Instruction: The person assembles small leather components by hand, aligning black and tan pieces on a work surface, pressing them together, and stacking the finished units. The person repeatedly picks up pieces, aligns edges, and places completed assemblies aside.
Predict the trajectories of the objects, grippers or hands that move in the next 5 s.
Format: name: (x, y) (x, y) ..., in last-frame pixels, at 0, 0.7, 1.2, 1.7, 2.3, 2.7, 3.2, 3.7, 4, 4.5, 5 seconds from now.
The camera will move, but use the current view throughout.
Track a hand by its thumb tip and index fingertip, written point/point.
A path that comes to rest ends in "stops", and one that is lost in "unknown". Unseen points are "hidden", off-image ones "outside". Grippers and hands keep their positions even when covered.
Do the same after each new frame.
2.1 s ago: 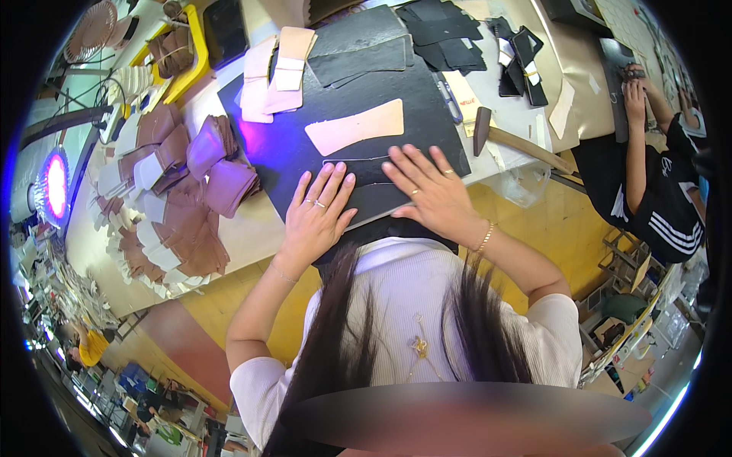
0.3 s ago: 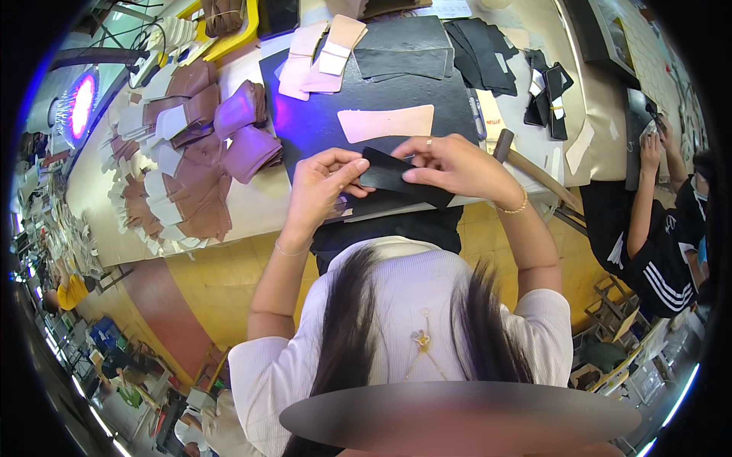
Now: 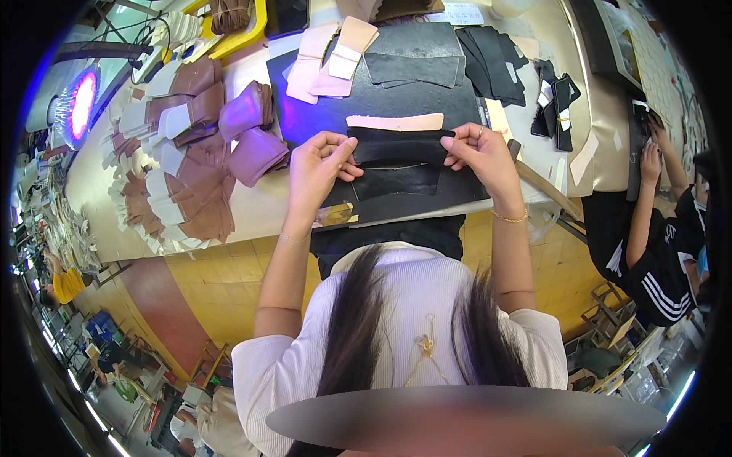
hammer with wooden handle: (538, 182) (538, 182) (538, 182) (538, 182) (538, 182) (532, 177) (529, 182) (464, 180) (453, 187) (411, 186) (398, 198)
black leather piece: (399, 146) (395, 132) (395, 132) (395, 132) (405, 122) (398, 124) stops
left hand: (352, 139)/(351, 146) (358, 131)/(352, 140) (358, 131)/(352, 142) (358, 132)/(352, 142) (369, 164)/(366, 127) (367, 165)/(364, 124) (361, 198)/(363, 175) (363, 214)/(363, 195) (364, 213)/(365, 195) (364, 210)/(364, 198) (330, 199)/(325, 197)
right hand: (442, 139)/(446, 141) (439, 124)/(443, 133) (439, 125)/(444, 134) (436, 125)/(443, 133) (376, 178)/(373, 122) (514, 165)/(528, 136) (513, 184)/(517, 162) (457, 180)/(452, 148) (440, 187)/(430, 155) (393, 188)/(374, 157) (380, 202)/(356, 175)

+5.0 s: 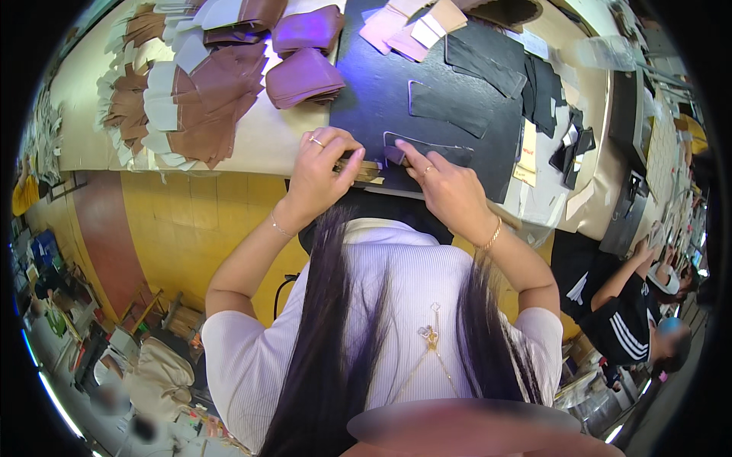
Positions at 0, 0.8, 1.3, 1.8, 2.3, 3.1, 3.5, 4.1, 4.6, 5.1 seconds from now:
hammer with wooden handle: (432, 175) (468, 207) (489, 200) (507, 180) (471, 209) (480, 199) (466, 195) (453, 149) (456, 132) (456, 111)
left hand: (359, 153)/(355, 150) (368, 176)/(394, 165) (368, 177)/(392, 164) unknown
right hand: (411, 173)/(401, 138) (455, 199)/(458, 167) (478, 195)/(485, 165) (490, 175)/(500, 147) (458, 204)/(461, 171) (463, 195)/(469, 163) (448, 191)/(450, 157) (432, 134)/(430, 99) (431, 115)/(427, 81) (432, 97)/(428, 67)

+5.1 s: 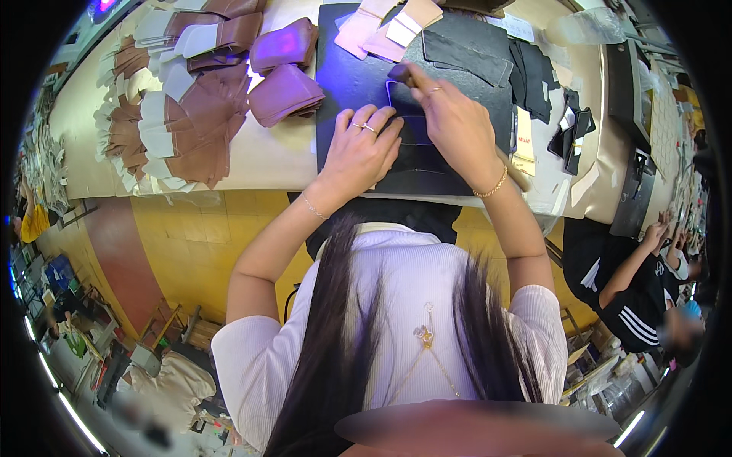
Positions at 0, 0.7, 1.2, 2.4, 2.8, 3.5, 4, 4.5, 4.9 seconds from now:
hammer with wooden handle: (439, 109) (497, 120) (521, 144) (476, 150) (485, 140) (545, 164) (560, 187) (567, 196) (567, 196)
black leather piece: (430, 103) (430, 103) (430, 103) (430, 103) (430, 103) (441, 104) (423, 102) (426, 157) (428, 167)
black leather piece: (414, 158) (414, 158) (414, 158) (414, 158) (414, 158) (414, 158) (414, 158) (422, 162) (425, 173)
stack of black-and-tan leather pieces: (467, 57) (467, 57) (467, 57) (467, 57) (467, 57) (467, 57) (467, 57) (466, 55) (489, 147)
left hand: (395, 143)/(400, 121) (392, 128)/(396, 111) (390, 129)/(401, 113) (388, 118)/(399, 100) (385, 116)/(396, 97) (430, 118)/(428, 85) (420, 119)/(410, 97) (414, 168)/(419, 141) (410, 171)/(406, 153)
right hand: (415, 96)/(407, 67) (460, 108)/(461, 81) (493, 124)/(496, 101) (439, 140)/(440, 106) (444, 123)/(445, 90) (509, 144)/(521, 126) (530, 146)/(543, 138) (479, 69)/(492, 51) (496, 155)/(503, 149)

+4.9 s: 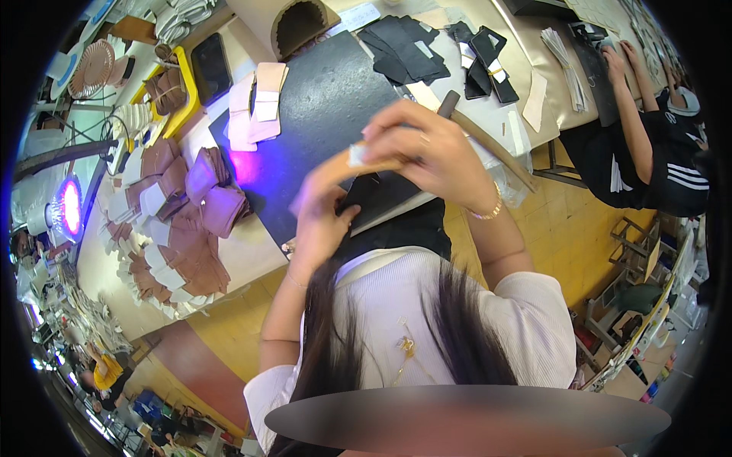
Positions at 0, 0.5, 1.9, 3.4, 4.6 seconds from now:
black leather piece: (364, 194) (326, 146) hidden hidden hidden
black leather piece: (368, 199) (321, 136) hidden hidden hidden
stack of black-and-tan leather pieces: (349, 168) (385, 204) (345, 181) (326, 182) (315, 157)
left hand: (354, 206)/(339, 194) (333, 145)/(345, 154) (356, 205)/(339, 173) (320, 177)/(326, 167) (314, 158)/(315, 143)
right hand: (379, 159)/(375, 153) (401, 190)/(397, 184) (369, 179)/(366, 169) (352, 64)/(352, 55) (406, 133)/(393, 72)

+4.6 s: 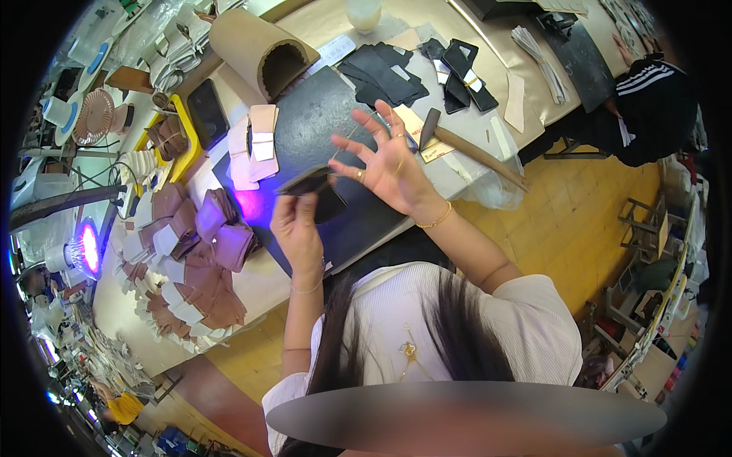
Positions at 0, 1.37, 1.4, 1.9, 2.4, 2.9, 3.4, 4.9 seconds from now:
stack of black-and-tan leather pieces: (312, 190) (454, 63) stops
bundle of beige fabric pieces: (240, 154) (241, 155) (240, 152) (196, 141) (239, 150) (307, 170) (339, 198) (321, 181)
yellow rubber band: hidden hidden hidden hidden (250, 148) (315, 164) (372, 169) (354, 73)
small white label: hidden hidden hidden hidden (251, 154) (320, 178) (329, 198) (440, 128)
left hand: (311, 191)/(310, 177) (268, 161)/(247, 156) (260, 156)/(241, 153) (204, 151)/(199, 149) (223, 157)/(247, 131) (321, 186)/(318, 158) (334, 221)/(336, 177) (313, 192)/(310, 173)
right hand: (387, 158)/(371, 101) (371, 113)/(367, 90) (370, 114)/(367, 91) (374, 119)/(371, 97) (307, 143)/(297, 137) (314, 159)/(323, 153) (375, 166)/(375, 163) (347, 172)/(357, 162)

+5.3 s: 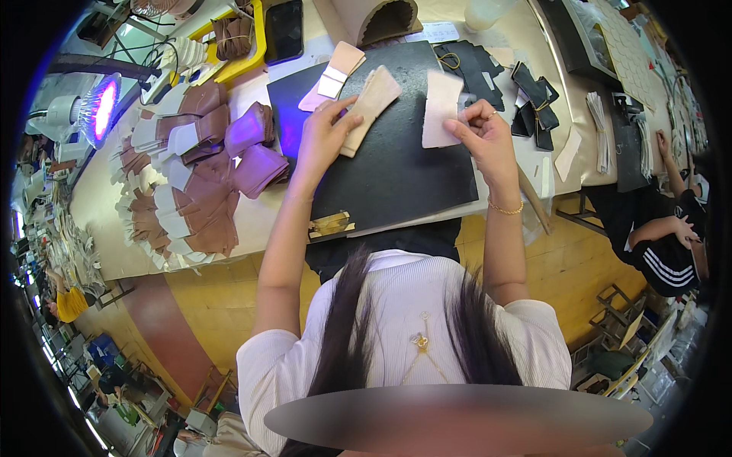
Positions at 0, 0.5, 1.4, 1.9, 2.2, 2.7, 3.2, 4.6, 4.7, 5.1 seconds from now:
bundle of beige fabric pieces: (367, 111) (338, 90) stops
beige adhesive fabric piece: (441, 110) (417, 107) (404, 120) (409, 128) (397, 163) (361, 128) (398, 171) (399, 190) (393, 185) (294, 153)
beige adhesive fabric piece: hidden hidden hidden hidden hidden hidden hidden (409, 210) (404, 210) (459, 201)
translucent backing film: hidden hidden hidden hidden (415, 138) (505, 237) hidden hidden hidden hidden
left hand: (359, 118)/(353, 97) (388, 120)/(387, 110) (391, 142)/(398, 111) (396, 147)/(400, 125) (386, 136)/(391, 132) (338, 115)/(340, 111) (382, 148)/(379, 145) (407, 182)/(400, 178) (395, 172)/(387, 167) (292, 130)/(283, 124)
right hand: (446, 120)/(454, 126) (418, 147)/(422, 143) (402, 134)/(405, 128) (407, 140)/(408, 136) (415, 148)/(420, 147) (512, 217)/(511, 219) (503, 172)/(502, 170) (427, 190)/(430, 184) (430, 186)/(431, 183) (480, 190)/(480, 186)

